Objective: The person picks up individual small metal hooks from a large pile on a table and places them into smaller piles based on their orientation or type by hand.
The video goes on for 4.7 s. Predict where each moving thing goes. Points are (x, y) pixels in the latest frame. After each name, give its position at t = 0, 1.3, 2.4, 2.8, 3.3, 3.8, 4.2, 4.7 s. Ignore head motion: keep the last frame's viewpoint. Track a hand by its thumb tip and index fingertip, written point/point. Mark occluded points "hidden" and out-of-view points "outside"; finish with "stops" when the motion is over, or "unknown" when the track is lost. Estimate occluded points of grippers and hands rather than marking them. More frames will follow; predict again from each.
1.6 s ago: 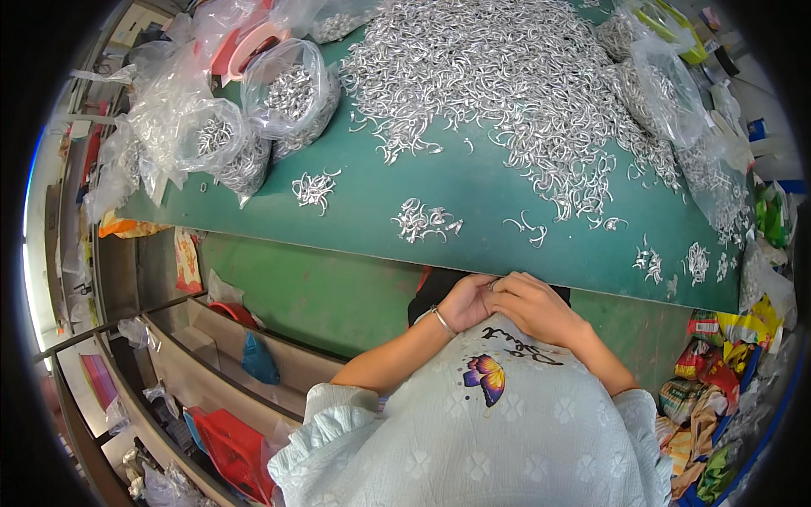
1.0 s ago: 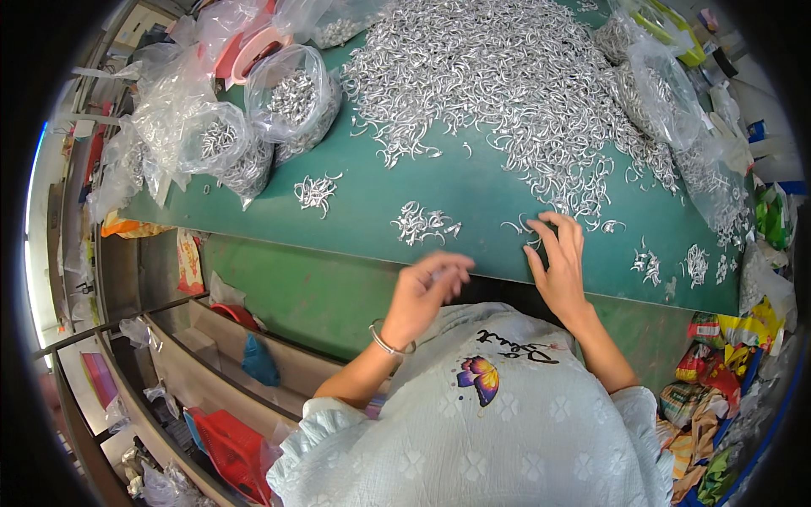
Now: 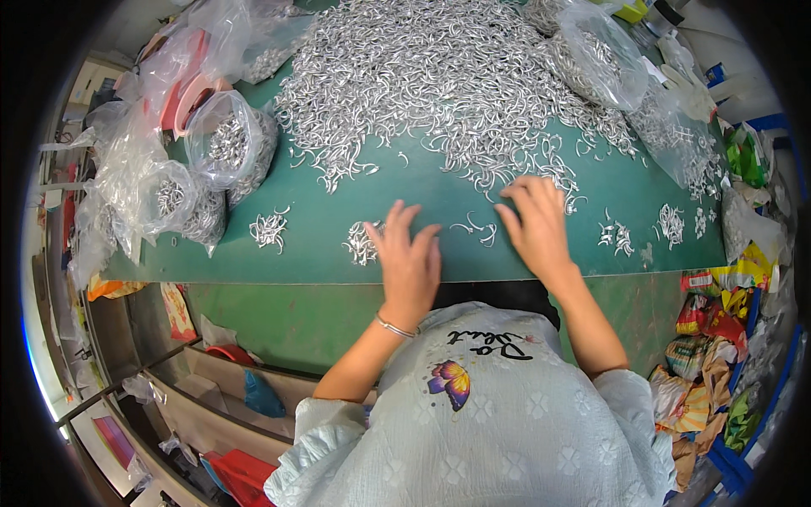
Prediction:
left hand: (428, 243)/(436, 229) (459, 262)/(466, 250) (472, 250)/(480, 239) (474, 255)/(482, 242) (475, 249)/(476, 241) (466, 245)/(471, 236) (456, 212)/(458, 205) (469, 245)/(472, 236)
right hand: (505, 207)/(511, 195) (497, 202)/(499, 193) (525, 208)/(529, 190) (544, 184)/(549, 174) (525, 217)/(531, 203) (524, 169)/(526, 159) (562, 167)/(565, 147) (534, 159)/(530, 151)

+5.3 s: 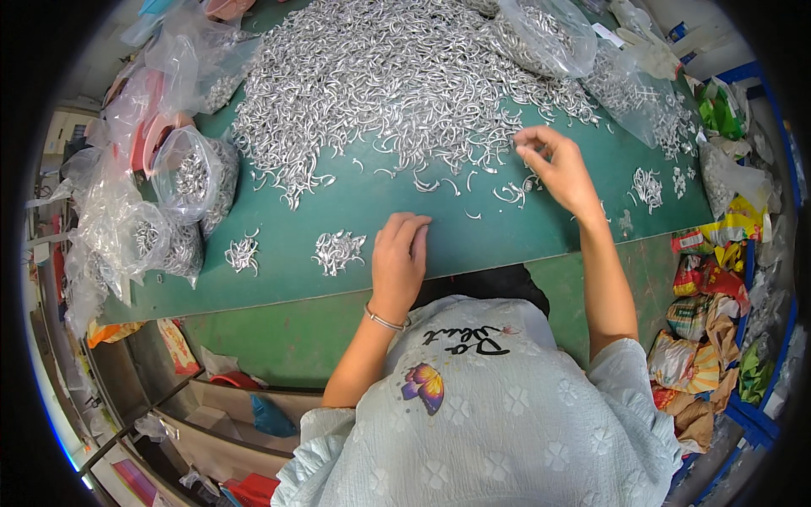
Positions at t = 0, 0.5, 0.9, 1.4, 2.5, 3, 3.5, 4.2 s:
curved silver metal hook: hidden hidden hidden hidden hidden (495, 222) (478, 233) (475, 221)
left hand: (424, 229)/(426, 219) (414, 208)/(413, 187) (450, 237)/(451, 217) (463, 228)/(460, 216) (456, 222)/(453, 214) (445, 218)/(444, 205) (471, 237)/(469, 230) (456, 219)/(457, 199)
right hand: (520, 150)/(517, 138) (495, 160)/(494, 156) (493, 210)/(494, 200) (490, 180)/(498, 175) (483, 209)/(482, 196) (518, 201)/(526, 182) (529, 153)/(530, 142) (505, 191)/(515, 174)

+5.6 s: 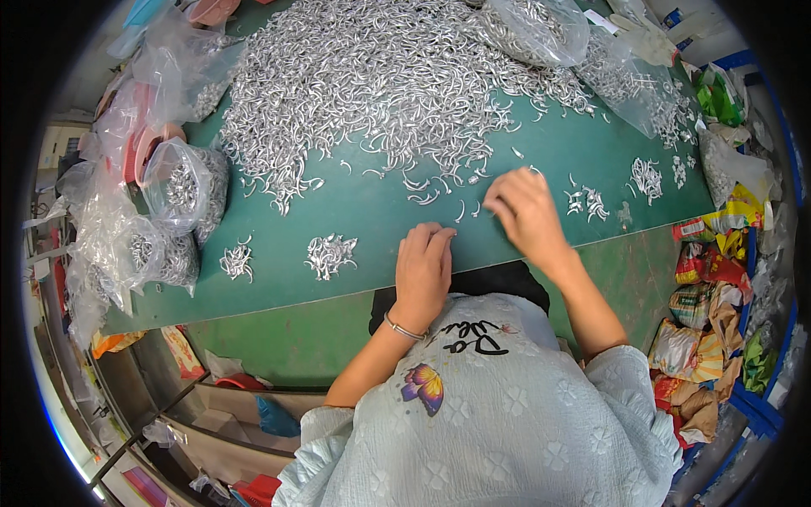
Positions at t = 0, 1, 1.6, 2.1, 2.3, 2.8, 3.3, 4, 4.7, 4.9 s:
left hand: (447, 247)/(452, 231) (468, 254)/(474, 237) (448, 256)/(452, 241) (443, 253)/(445, 237) (438, 255)/(440, 239) (423, 254)/(421, 237) (420, 254)/(417, 236) (414, 234)/(407, 219) (425, 228)/(422, 213) (439, 233)/(434, 213)
right hand: (486, 207)/(490, 202) (519, 192)/(529, 172) (505, 219)/(510, 211) (615, 194)/(617, 192) (601, 188)/(603, 184) (466, 194)/(462, 178) (459, 205)/(461, 192) (438, 232)/(434, 219) (487, 199)/(491, 193) (548, 192)/(553, 188)

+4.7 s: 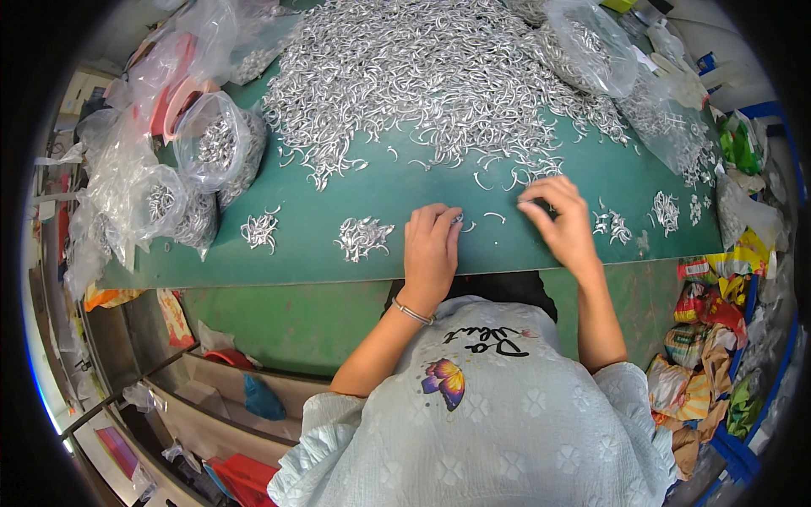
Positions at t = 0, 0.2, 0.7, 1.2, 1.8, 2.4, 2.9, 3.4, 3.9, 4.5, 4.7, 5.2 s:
curved silver metal hook: (494, 215) (494, 215) (494, 215) (494, 215) (494, 215) (494, 215) (494, 215) (494, 215) (494, 215) (462, 243) (470, 238) (457, 240)
left hand: (458, 227)/(457, 211) (470, 233)/(469, 213) (469, 233)/(470, 214) (449, 229)/(450, 214) (454, 247)/(455, 233) (461, 250)/(463, 234) (463, 250)/(465, 234) (458, 248)/(461, 233) (457, 246)/(458, 232) (451, 238)/(450, 220) (469, 246)/(469, 227) (475, 250)/(476, 232)
right hand: (522, 207)/(526, 202) (577, 209)/(582, 207) (560, 224)/(565, 221) (609, 223)/(615, 220) (495, 192)/(499, 173) (562, 197)/(565, 181) (518, 193)/(527, 194) (535, 186)/(533, 177) (533, 189)/(533, 183) (471, 246)/(470, 237) (478, 214)/(478, 193) (505, 204)/(505, 189)

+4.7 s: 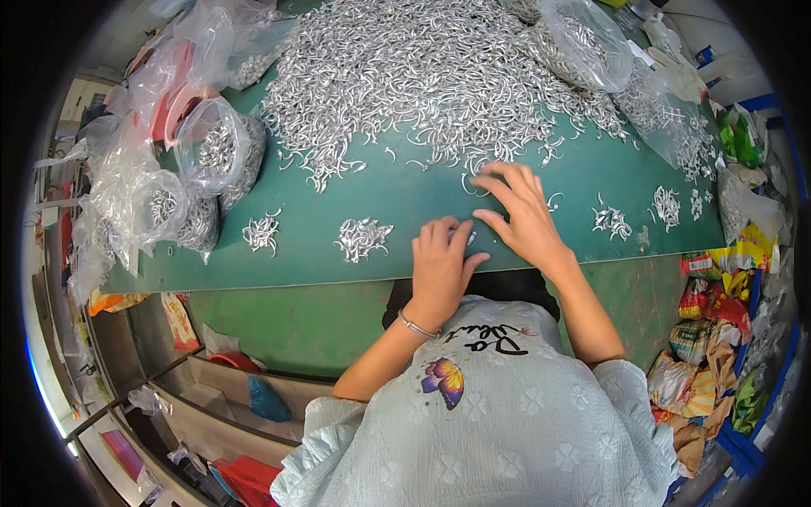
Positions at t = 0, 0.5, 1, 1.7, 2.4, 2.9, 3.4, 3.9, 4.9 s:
handful of silver metal hooks: hidden (451, 142) (456, 141) (514, 171) (580, 132) (523, 144) (531, 148) (508, 147) (520, 186)
left hand: (469, 245)/(469, 226) (475, 249)/(476, 231) (406, 233)/(407, 221) (441, 220)/(437, 195) (440, 183)/(436, 155) (457, 187)/(467, 162) (479, 230)/(480, 216) (478, 236)/(483, 225) (470, 245)/(477, 235)
right hand: (477, 213)/(477, 192) (505, 202)/(504, 188) (443, 171)/(440, 143) (507, 188)/(512, 147) (591, 118)/(576, 110) (500, 165)/(500, 155) (512, 161)/(522, 137) (504, 155)/(504, 139) (512, 195)/(518, 172)

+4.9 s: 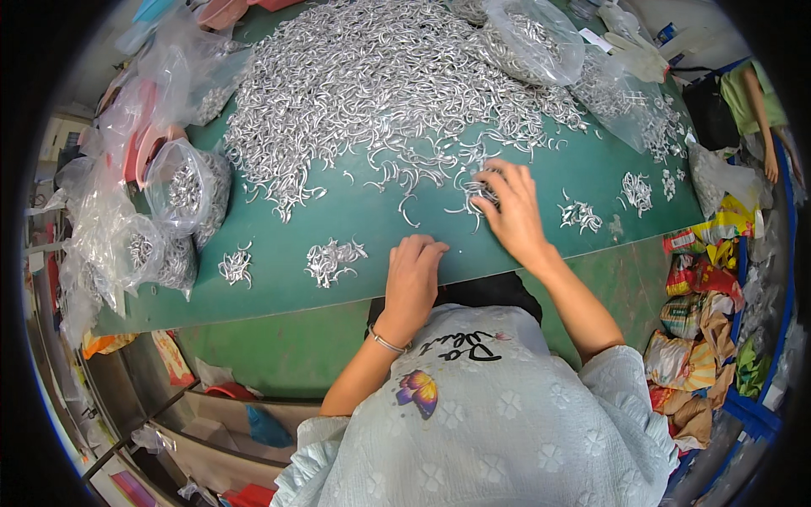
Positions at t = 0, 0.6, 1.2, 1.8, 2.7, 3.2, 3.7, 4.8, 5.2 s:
handful of silver metal hooks: (483, 191) (534, 133) hidden hidden hidden hidden hidden hidden hidden
right hand: (475, 201)/(478, 178) (521, 128)/(518, 119) (461, 223)/(458, 217) (509, 171)/(512, 168) (545, 181)/(545, 174) (536, 187)/(533, 181) (531, 184)/(533, 174) (527, 194)/(535, 166) (515, 197)/(513, 175)

